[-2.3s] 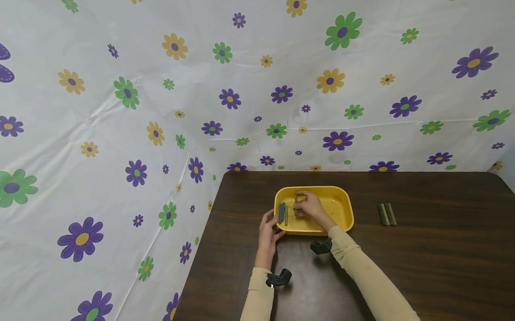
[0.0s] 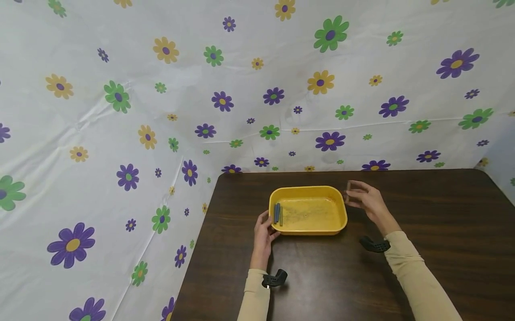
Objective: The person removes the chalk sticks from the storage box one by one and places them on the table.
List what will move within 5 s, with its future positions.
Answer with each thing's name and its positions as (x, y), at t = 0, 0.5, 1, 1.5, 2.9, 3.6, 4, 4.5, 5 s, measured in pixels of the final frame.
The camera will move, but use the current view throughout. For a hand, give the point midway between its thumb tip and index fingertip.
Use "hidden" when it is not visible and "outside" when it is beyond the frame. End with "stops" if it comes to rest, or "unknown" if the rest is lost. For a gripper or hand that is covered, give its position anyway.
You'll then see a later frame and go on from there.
brown chalk stick: (348, 192) (365, 196) (378, 200) hidden (386, 213) stops
right hand: (350, 187) (366, 191) (382, 195) unknown

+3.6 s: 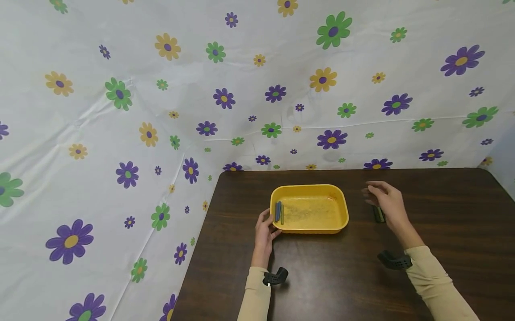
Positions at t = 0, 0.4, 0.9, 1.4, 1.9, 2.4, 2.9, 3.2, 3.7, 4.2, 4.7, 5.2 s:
right hand: (370, 185) (356, 184) (335, 189) (315, 197) (304, 204) (298, 206) (293, 205) (291, 208) (288, 210) (285, 209) (281, 209) (279, 211)

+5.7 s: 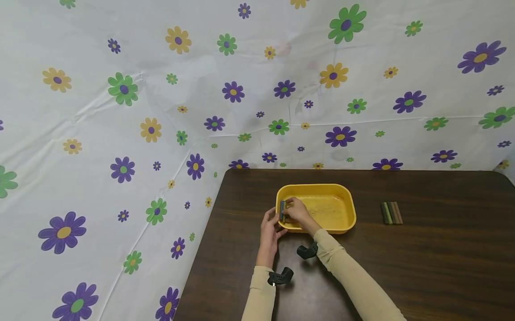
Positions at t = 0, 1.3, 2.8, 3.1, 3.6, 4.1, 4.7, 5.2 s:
olive-yellow chalk stick: (285, 211) (288, 207) (356, 189) (375, 191) (399, 199) (403, 210) stops
right hand: (284, 208) (288, 204) (359, 184) (375, 186) (403, 195) (413, 207) (410, 199) (384, 187)

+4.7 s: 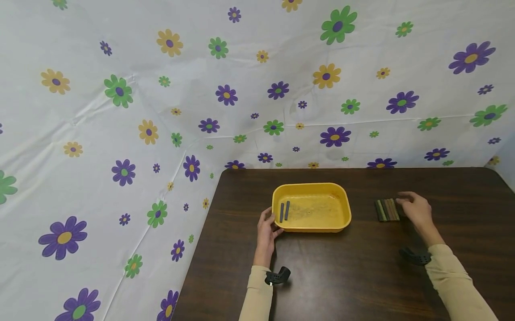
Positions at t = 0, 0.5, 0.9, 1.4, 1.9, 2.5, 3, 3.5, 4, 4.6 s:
right hand: (403, 198) (378, 187) (357, 185) (338, 187) (320, 191) (298, 200) (289, 207) (284, 209) (280, 210) (284, 204)

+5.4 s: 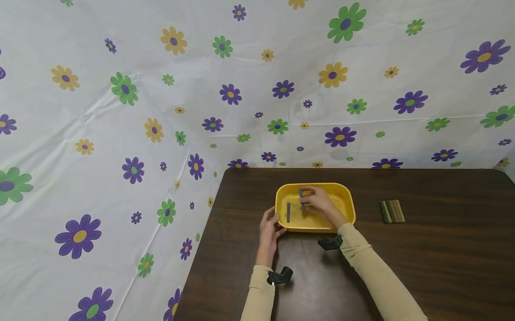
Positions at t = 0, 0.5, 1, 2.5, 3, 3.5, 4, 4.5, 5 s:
blue chalk stick: (302, 199) (321, 191) (348, 188) (379, 211) stops
right hand: (300, 195) (322, 184) (349, 182) (382, 204) (383, 205) (380, 199) (366, 188) (344, 182) (320, 184)

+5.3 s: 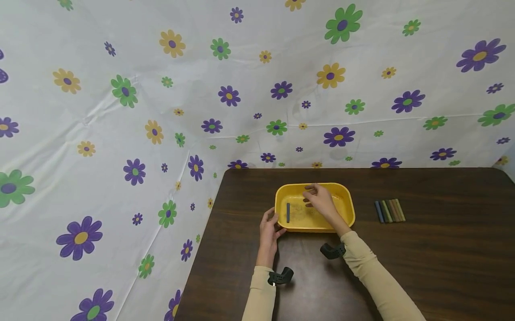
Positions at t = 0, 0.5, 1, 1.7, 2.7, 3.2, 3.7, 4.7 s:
blue chalk stick: (288, 212) (288, 212) (288, 213) (282, 212) (285, 207) (306, 197) (322, 190) (376, 190)
right hand: (305, 191) (291, 203) (287, 206) (282, 208) (285, 205) (306, 193) (324, 187) (376, 186)

